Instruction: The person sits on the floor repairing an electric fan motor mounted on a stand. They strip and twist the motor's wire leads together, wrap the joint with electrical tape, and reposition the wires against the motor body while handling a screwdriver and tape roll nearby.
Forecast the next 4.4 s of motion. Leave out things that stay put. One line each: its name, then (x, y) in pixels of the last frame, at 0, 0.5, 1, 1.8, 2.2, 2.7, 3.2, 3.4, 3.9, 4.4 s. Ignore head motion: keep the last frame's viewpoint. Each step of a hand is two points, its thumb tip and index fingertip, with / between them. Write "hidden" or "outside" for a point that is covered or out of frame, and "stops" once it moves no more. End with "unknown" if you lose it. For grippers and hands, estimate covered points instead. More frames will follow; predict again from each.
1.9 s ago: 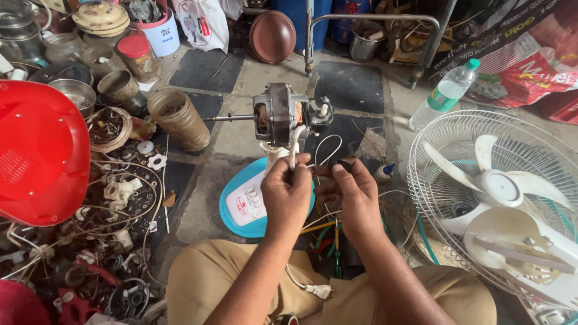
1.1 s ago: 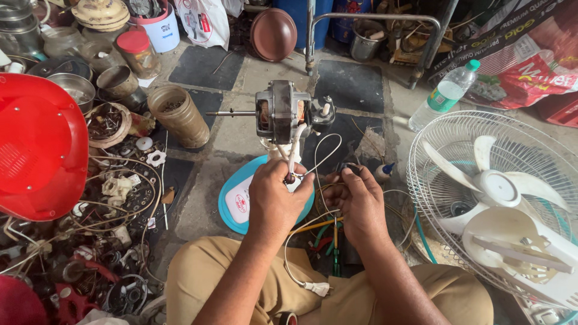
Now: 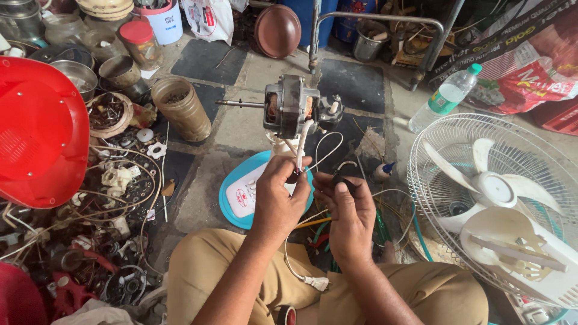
white-sleeved motor wire bundle: (300, 155) (298, 153) (298, 151) (310, 144) (301, 144) (307, 141) (300, 144) (300, 144) (290, 143) (297, 146)
piece of black electrical tape: (344, 184) (333, 158) (324, 156) (319, 150) (313, 155) hidden hidden hidden hidden hidden
left hand: (305, 175)/(308, 159) (297, 170)/(295, 166) (303, 167)/(301, 161) (311, 158)/(312, 149) (302, 158)/(308, 153) (299, 158)/(299, 152) (307, 155)/(293, 146) (306, 155)/(300, 151) (300, 155)/(300, 147) (299, 161)/(302, 150)
right hand: (343, 187)/(337, 181) (335, 160)/(326, 158) (324, 158)/(318, 157) (323, 155)/(317, 146) (321, 158)/(315, 153) (318, 154)/(321, 152) (317, 154)/(319, 154) (313, 153)/(315, 155) (306, 147)/(303, 141) (307, 160)/(306, 157)

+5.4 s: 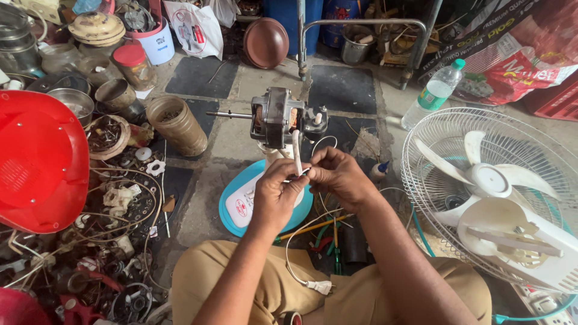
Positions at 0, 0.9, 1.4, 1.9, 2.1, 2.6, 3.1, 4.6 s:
white-sleeved motor wire bundle: (297, 160) (297, 153) (306, 149) (315, 147) (324, 150) (323, 152) (320, 152) (307, 148)
left hand: (307, 177)/(307, 169) (293, 165)/(290, 162) (309, 175)/(296, 153) (303, 172)/(304, 160) (315, 174)/(311, 165) (311, 176)/(309, 169) (304, 177)/(309, 168) (305, 167)/(304, 161)
right hand: (311, 170)/(314, 163) (344, 243)/(344, 245) outside/(305, 318) (335, 199)/(334, 190) (324, 175)/(325, 166) (320, 177)/(325, 173) (326, 175)/(328, 174) (319, 174)/(322, 167)

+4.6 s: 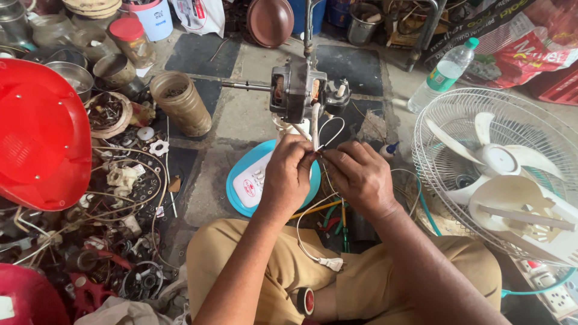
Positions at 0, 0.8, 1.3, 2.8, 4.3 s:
left hand: (313, 155)/(312, 148) (308, 154)/(306, 150) (293, 157)/(291, 154) (305, 152)/(308, 149) (315, 147)/(314, 143)
right hand: (327, 162)/(330, 154) (317, 159)/(322, 150) (305, 173)/(311, 156) (315, 159)/(319, 150) (332, 159)/(335, 157)

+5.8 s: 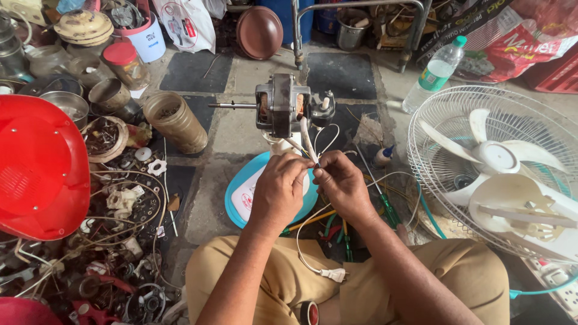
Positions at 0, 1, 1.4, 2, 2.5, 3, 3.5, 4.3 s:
black tape roll with red core: (310, 314) (310, 314) (310, 314) (311, 317) (337, 248) (336, 255) (337, 247) (333, 238)
left hand: (304, 169)/(309, 165) (299, 171)/(301, 165) (300, 177)/(294, 173) (295, 179)/(281, 152) (309, 243)/(309, 230) (351, 269)/(330, 222) (345, 253)/(335, 233) (327, 213)/(315, 221)
right hand: (315, 171)/(319, 169) (314, 178)/(316, 171) (313, 179)/(316, 171) outside/(319, 323) (359, 254)/(351, 257) (358, 264)/(348, 255) (346, 263)/(346, 252) (341, 243)/(340, 246)

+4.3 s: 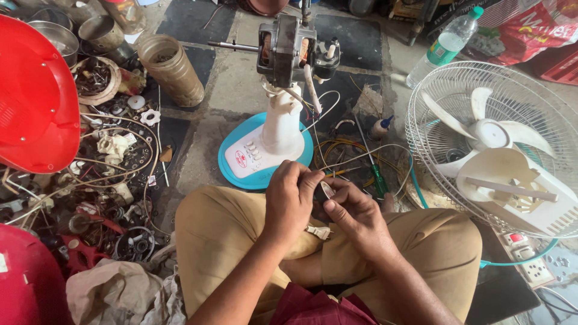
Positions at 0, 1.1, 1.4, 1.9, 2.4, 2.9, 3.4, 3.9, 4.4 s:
white-sleeved motor wire bundle: (314, 97) (314, 97) (314, 97) (314, 97) (334, 98) (344, 98) (351, 98) (350, 97) (345, 99)
black tape roll with red core: (323, 194) (279, 154) (291, 184) (315, 246) stops
piece of black electrical tape: hidden (266, 145) (222, 130) (301, 205) (332, 126) (336, 125) (340, 124) stops
left hand: (319, 173)/(307, 181) (275, 136)/(277, 147) (237, 117)/(232, 126) (295, 218)/(319, 142) (317, 124)/(315, 117) (322, 124)/(321, 120) (328, 127)/(328, 118) (329, 129)/(329, 119) (333, 128)/(330, 116)
right hand: (330, 203)/(328, 207) (284, 150)/(283, 154) (300, 234)/(306, 228) (312, 207)/(311, 208) (345, 133)/(342, 127) (347, 126)/(340, 124) (350, 131)/(344, 124) (341, 129)/(341, 127) (344, 134)/(342, 121)

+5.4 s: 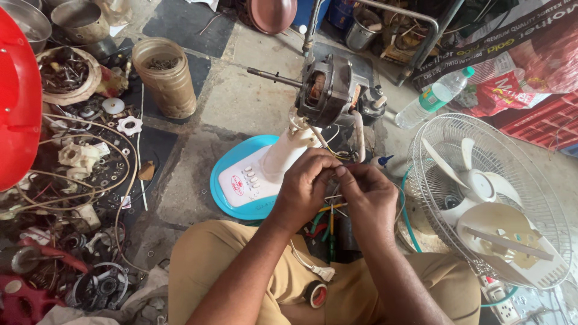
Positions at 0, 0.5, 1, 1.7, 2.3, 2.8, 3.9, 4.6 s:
white-sleeved motor wire bundle: (361, 144) (354, 145) (335, 135) (339, 123) (336, 130) (351, 136) stops
black tape roll with red core: (316, 294) (316, 294) (304, 283) (366, 252) (363, 211) (332, 231) (277, 189) (294, 288)
piece of black electrical tape: hidden hidden hidden hidden hidden hidden (262, 176) (289, 228)
left hand: (333, 170)/(336, 163) (329, 177)/(339, 154) (317, 155)/(307, 154) (312, 138)/(310, 135) (308, 149)/(298, 131) (328, 208)/(315, 211) (278, 165)/(268, 171) (283, 237)/(285, 172)
right hand: (341, 171)/(341, 171) (345, 196)/(346, 176) (308, 300)/(302, 283) (380, 248)/(366, 243) (369, 210)/(355, 193) (337, 235)/(334, 230) (275, 186)/(269, 194) (289, 266)/(296, 235)

